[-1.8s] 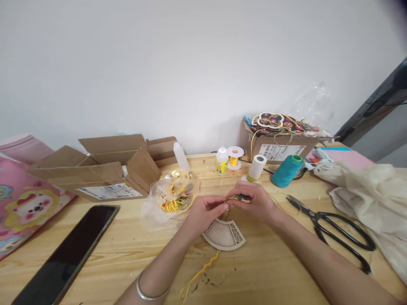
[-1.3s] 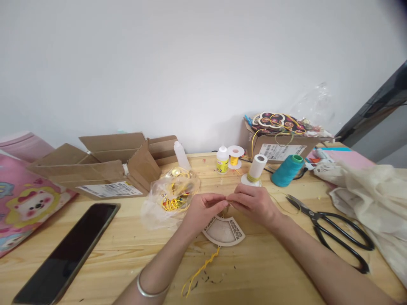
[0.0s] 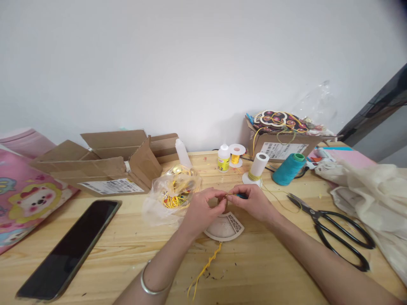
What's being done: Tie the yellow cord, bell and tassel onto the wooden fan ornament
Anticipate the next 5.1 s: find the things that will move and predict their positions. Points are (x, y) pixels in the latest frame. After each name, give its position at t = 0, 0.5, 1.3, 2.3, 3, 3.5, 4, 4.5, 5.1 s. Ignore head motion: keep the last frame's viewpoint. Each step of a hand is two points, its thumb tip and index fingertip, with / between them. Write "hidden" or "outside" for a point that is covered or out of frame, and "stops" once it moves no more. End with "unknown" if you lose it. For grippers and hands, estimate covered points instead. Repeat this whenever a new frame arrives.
left hand: (223, 201)/(229, 198) (225, 198)/(225, 193) (227, 200)/(229, 194) (229, 205)/(230, 200) (229, 206)/(231, 201) (230, 207)/(232, 200) (229, 201)/(228, 198) stops

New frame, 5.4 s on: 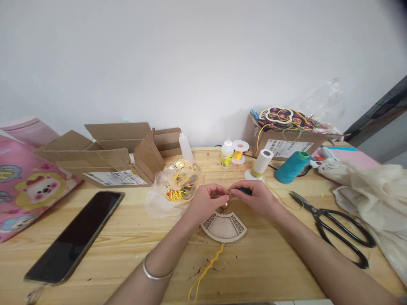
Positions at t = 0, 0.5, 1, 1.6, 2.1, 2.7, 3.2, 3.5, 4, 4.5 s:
teal tassel: (245, 191) (244, 191) (244, 191) (246, 192) (246, 191) (247, 191) (252, 188) (252, 189) (252, 189) (254, 185)
right hand: (232, 191)/(228, 194) (231, 192)/(227, 193) (231, 193)/(228, 194) (232, 192)/(230, 196) (233, 192)/(233, 198) (235, 192)/(234, 197) (237, 187)/(234, 190) (236, 188)/(232, 187) (237, 189)/(235, 192) (240, 183)/(237, 181)

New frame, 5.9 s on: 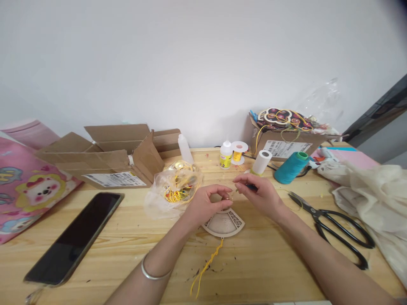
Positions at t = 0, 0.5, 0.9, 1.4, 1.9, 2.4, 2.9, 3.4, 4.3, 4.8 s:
wooden fan ornament with yellow cord: (223, 223) (223, 223) (224, 223) (224, 224) (223, 223) (223, 223) (225, 225) (221, 225) (220, 213) (195, 205)
teal tassel: (252, 187) (248, 194) (247, 195) (248, 190) (252, 187) (252, 185) hidden hidden outside (198, 232)
brass bell: (226, 199) (224, 199) (224, 199) (225, 198) (228, 202) (232, 199) (236, 196) (231, 198) (201, 275) hidden
left hand: (232, 202)/(232, 192) (232, 202)/(231, 196) (231, 199)/(235, 200) (228, 202)/(234, 187) (223, 193)/(223, 178) (214, 188)/(221, 181) (231, 213)/(231, 185) (222, 201)/(227, 186) (198, 177)/(252, 197) (188, 200)/(185, 191)
right hand: (237, 185)/(233, 182) (233, 195)/(231, 197) (232, 196)/(230, 198) (234, 189)/(233, 193) (241, 182)/(239, 182) (224, 208)/(219, 205) (235, 202)/(228, 192) (234, 210)/(228, 199) (246, 196)/(227, 188) (226, 203)/(206, 191)

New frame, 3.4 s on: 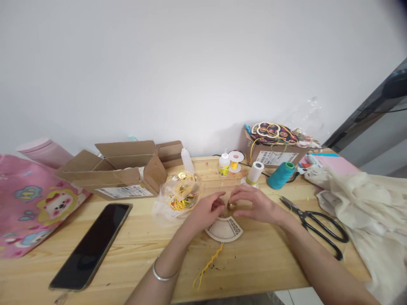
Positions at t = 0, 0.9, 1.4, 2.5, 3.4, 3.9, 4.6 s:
wooden fan ornament with yellow cord: (223, 230) (225, 224) (202, 215) (221, 214) (217, 212) stops
teal tassel: hidden outside (203, 240) (227, 276) stops
brass bell: (231, 206) (212, 274) hidden (218, 245) stops
left hand: (224, 208)/(227, 194) (208, 196)/(248, 209) (197, 211)/(192, 202) outside (211, 194)/(215, 193) (199, 190)/(209, 191) (189, 190)/(192, 185)
right hand: (234, 217)/(228, 207) (243, 211)/(230, 205) (229, 213)/(210, 202) (227, 209)/(226, 210) (231, 220)/(224, 203) (244, 201)/(254, 218) (255, 192)/(254, 200)

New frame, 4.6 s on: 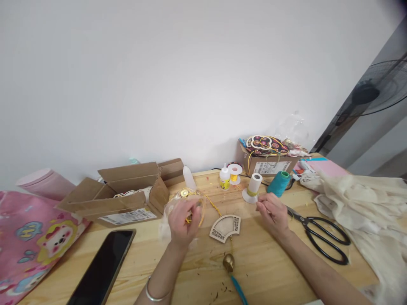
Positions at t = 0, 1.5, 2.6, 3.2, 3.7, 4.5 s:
clear plastic bag of cords and charms: (182, 208) (185, 216) (197, 207) (194, 210) stops
white glue bottle with yellow label: (225, 178) (225, 178) (225, 178) (225, 178) (225, 179) (261, 204)
left hand: (196, 208)/(198, 203) (191, 240)/(191, 221) (190, 199)/(195, 197) (183, 221)/(193, 218) (195, 230)/(200, 230) (189, 228)/(190, 226)
right hand: (258, 203)/(258, 211) (205, 217)/(197, 218) (218, 227)/(217, 233) (231, 200)/(221, 196) (220, 186)/(226, 170) (260, 210)/(262, 196)

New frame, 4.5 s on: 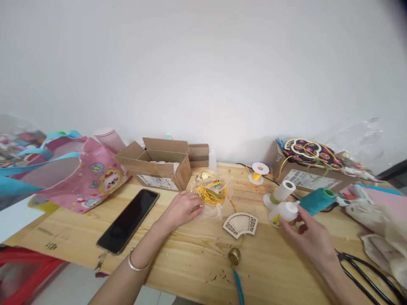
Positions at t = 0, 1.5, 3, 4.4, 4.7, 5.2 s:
small red flower charm: hidden hidden hidden (208, 195) (205, 192) (224, 203)
left hand: (202, 207)/(204, 206) (202, 200)/(205, 198) (202, 195)/(207, 196) (209, 194)/(208, 194) (205, 191)/(204, 194) (221, 203)/(223, 206)
right hand: (281, 218)/(287, 205) (219, 193)/(219, 195) (208, 196)/(211, 197) (208, 194)/(208, 198) (226, 189)/(227, 197) (226, 202)/(222, 203)

